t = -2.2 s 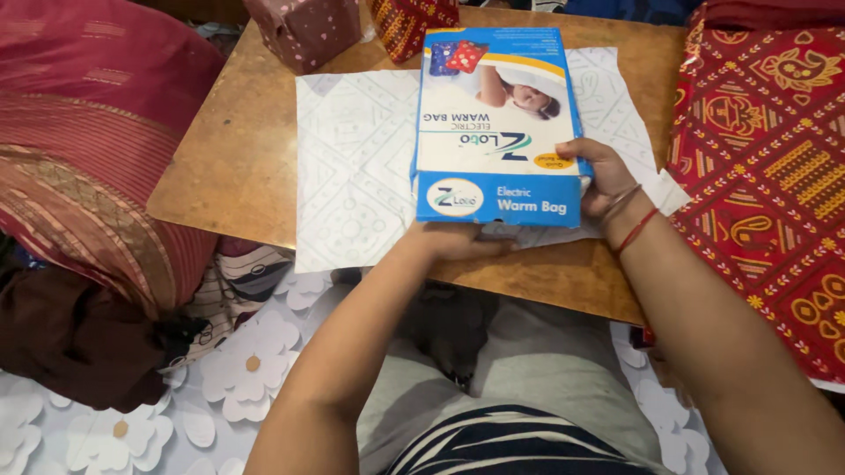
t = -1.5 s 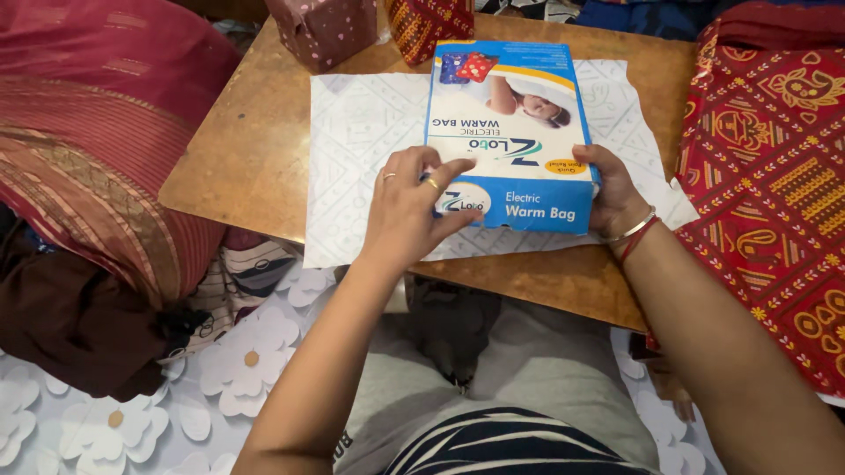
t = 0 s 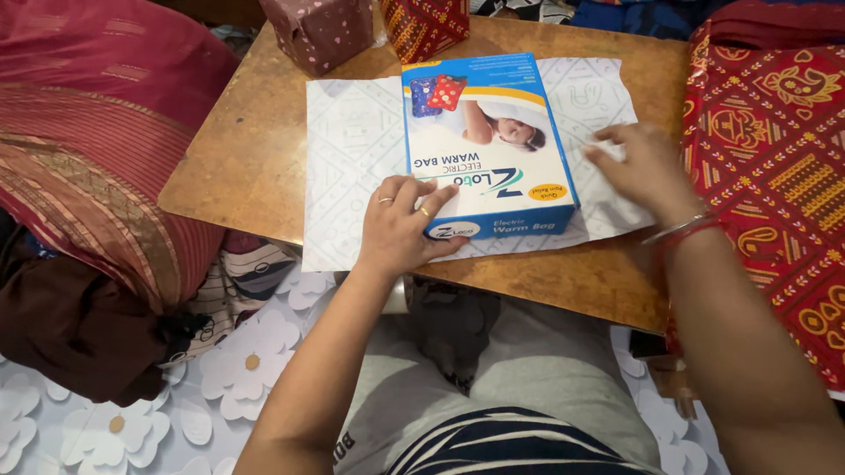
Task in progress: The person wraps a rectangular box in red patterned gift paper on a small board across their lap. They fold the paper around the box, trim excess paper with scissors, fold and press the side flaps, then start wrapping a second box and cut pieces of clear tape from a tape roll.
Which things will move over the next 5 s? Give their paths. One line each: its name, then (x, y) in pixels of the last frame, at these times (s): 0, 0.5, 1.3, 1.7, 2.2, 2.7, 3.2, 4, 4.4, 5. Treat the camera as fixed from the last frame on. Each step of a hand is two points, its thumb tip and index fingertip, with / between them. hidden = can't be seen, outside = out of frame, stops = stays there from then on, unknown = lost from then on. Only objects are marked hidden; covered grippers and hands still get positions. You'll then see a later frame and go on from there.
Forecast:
blue and white electric warm bag box: (486, 145) (485, 146) (485, 140) (478, 141) (461, 127) (463, 138) (466, 81) stops
red patterned wrapping sheet with white back: (359, 161) (604, 149) (559, 161) (565, 139) (501, 138) (510, 161) (513, 174) (494, 155) stops
left hand: (463, 235)/(453, 189) (464, 242)/(457, 186) (476, 239)/(484, 176) (466, 235)/(471, 178) (465, 225)/(469, 168) (473, 226)/(461, 158) (342, 161)/(320, 171) (461, 99)/(453, 106) (487, 116)/(478, 115) (482, 118)/(476, 116)
right hand: (588, 154)/(603, 142) (630, 171)/(636, 167) (545, 113)/(542, 109) (517, 75)/(514, 65) (486, 93)/(500, 59) (462, 119)/(483, 78) (463, 125)/(488, 82) (469, 129)/(487, 84) (494, 132)/(484, 81) (482, 115)/(473, 80)

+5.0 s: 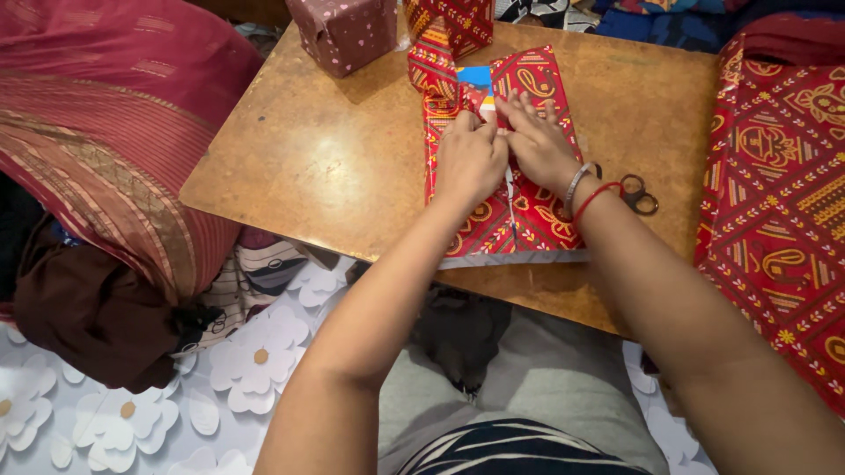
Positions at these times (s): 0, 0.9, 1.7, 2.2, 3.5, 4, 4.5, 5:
red patterned wrapping sheet with white back: (507, 178) (490, 168) (485, 158) (490, 158) (498, 163) (500, 160) (499, 157) (494, 154)
left hand: (499, 134)/(492, 130) (431, 31)/(425, 7) (448, 1)/(444, 25) (471, 132)/(460, 91) (486, 162)/(471, 118) (489, 168)/(474, 122) (478, 267)/(480, 165) (486, 231)/(488, 188)
right hand: (499, 130)/(492, 93) (470, 157)/(491, 104) (463, 155)/(496, 101) (480, 157)/(521, 81) (524, 190)/(505, 156) (507, 199)/(505, 150) (520, 191)/(505, 161) (515, 196)/(502, 161)

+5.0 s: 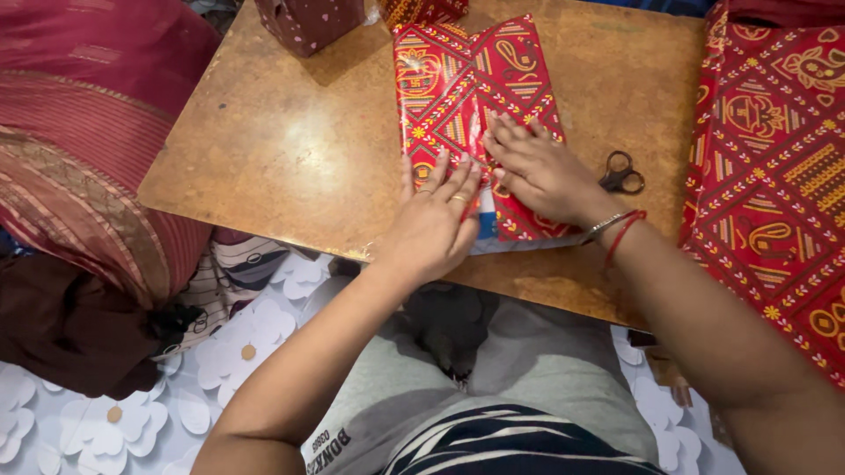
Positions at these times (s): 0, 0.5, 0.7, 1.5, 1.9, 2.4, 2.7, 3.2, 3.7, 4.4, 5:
red patterned wrapping sheet with white back: (478, 132) (479, 133) (476, 133) (480, 134) (481, 138) (483, 141) (485, 142) (484, 147) (483, 142) (503, 133) (503, 133)
small black-handled scissors: (613, 179) (613, 179) (613, 179) (613, 179) (613, 179) (603, 187) (613, 170) (502, 127) (495, 118) (520, 102) (520, 102)
roll of clear tape: (385, 284) (385, 284) (385, 284) (385, 284) (385, 284) (385, 284) (385, 284) (385, 284) (385, 284) (385, 284) (406, 285)
left hand: (473, 215)/(473, 169) (471, 209)/(475, 168) (468, 207)/(475, 165) (495, 238)/(491, 166) (536, 251)/(486, 168) (538, 251)/(482, 174) (540, 251)/(482, 170) (544, 248)/(486, 170) (545, 229)/(497, 169) (367, 206)/(341, 197) (394, 247)/(395, 253)
right hand: (501, 176)/(486, 139) (497, 174)/(486, 133) (497, 174)/(485, 133) (500, 171)/(501, 100) (507, 166)/(512, 94) (612, 202)/(599, 173) (632, 178)/(630, 153) (520, 127)/(514, 115) (496, 150)/(491, 131) (446, 238)/(445, 214) (420, 276)/(431, 244)

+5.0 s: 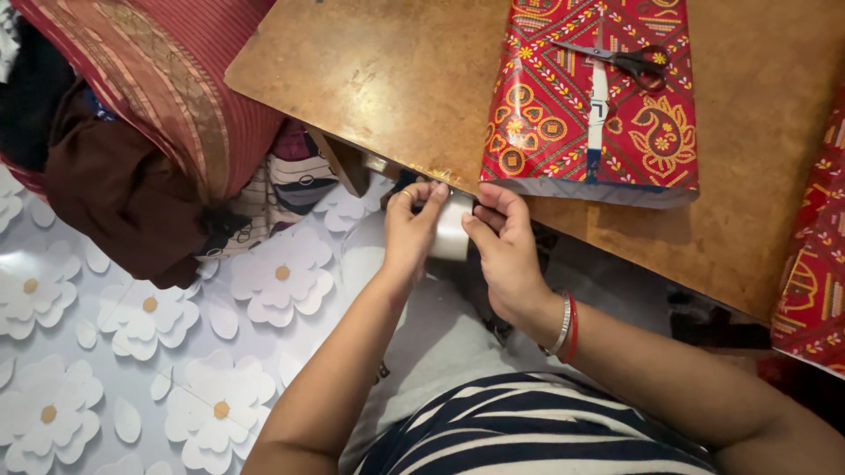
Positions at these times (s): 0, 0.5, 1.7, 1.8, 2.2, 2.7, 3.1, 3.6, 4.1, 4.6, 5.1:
small black-handled scissors: (618, 59) (618, 59) (618, 59) (618, 59) (618, 59) (618, 59) (618, 59) (618, 59) (618, 59) (618, 59) (623, 41)
roll of clear tape: (450, 227) (452, 231) (426, 96) (434, 95) (439, 93) (443, 98) (446, 99) (450, 100) (451, 96) (453, 90) (452, 77)
left hand: (442, 187)/(441, 196) (443, 180)/(435, 189) (433, 92)/(406, 62) (445, 114)/(385, 47) (454, 110)/(426, 74) (452, 103)/(391, 37) (457, 109)/(423, 20) (454, 96)/(409, 23) (456, 82)/(401, 2) (458, 87)/outside (454, 81)/outside
right hand: (467, 220)/(484, 190) (475, 199)/(491, 169) (448, 48)/(453, 52) (451, 44)/(459, 51) (449, 31)/(460, 37) (442, 18)/(449, 26) (445, 18)/(452, 20) (446, 6)/(453, 17) outside outside (638, 50)/(641, 36)

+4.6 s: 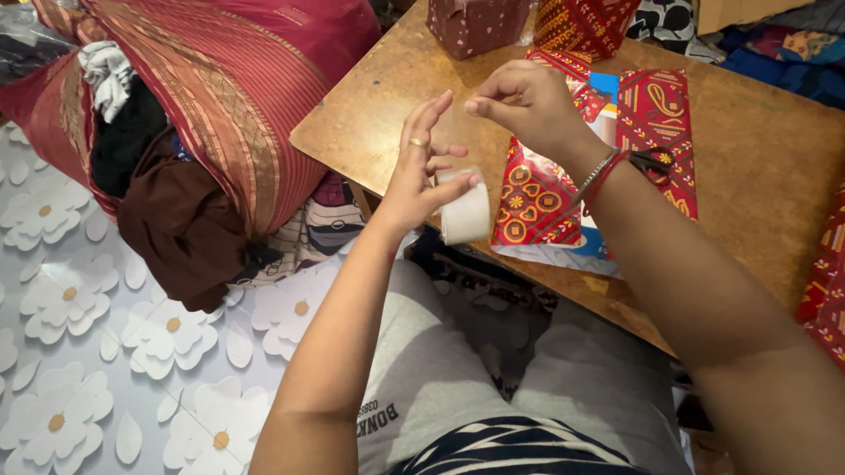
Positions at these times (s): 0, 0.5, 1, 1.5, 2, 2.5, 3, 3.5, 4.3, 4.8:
small black-handled scissors: (636, 158) (630, 154) (629, 161) (548, 144) (549, 126) (528, 136) (522, 136) (511, 137) (531, 109) (511, 113)
left hand: (473, 184)/(445, 97) (469, 179)/(438, 92) (470, 180)/(439, 91) (476, 186)/(446, 93) (480, 188)/(452, 98) (481, 189)/(452, 101) (480, 186)/(449, 101) (479, 181)/(445, 98) (478, 183)/(423, 90) (479, 182)/(424, 90)
right hand: (471, 106)/(480, 99) (644, 163)/(648, 150) (664, 173)/(650, 150) (578, 184)/(556, 150) (574, 160)/(551, 127) (557, 161)/(535, 137) (550, 166)/(525, 139) (536, 165)/(513, 141) (521, 137)/(519, 113) (486, 144)/(490, 123)

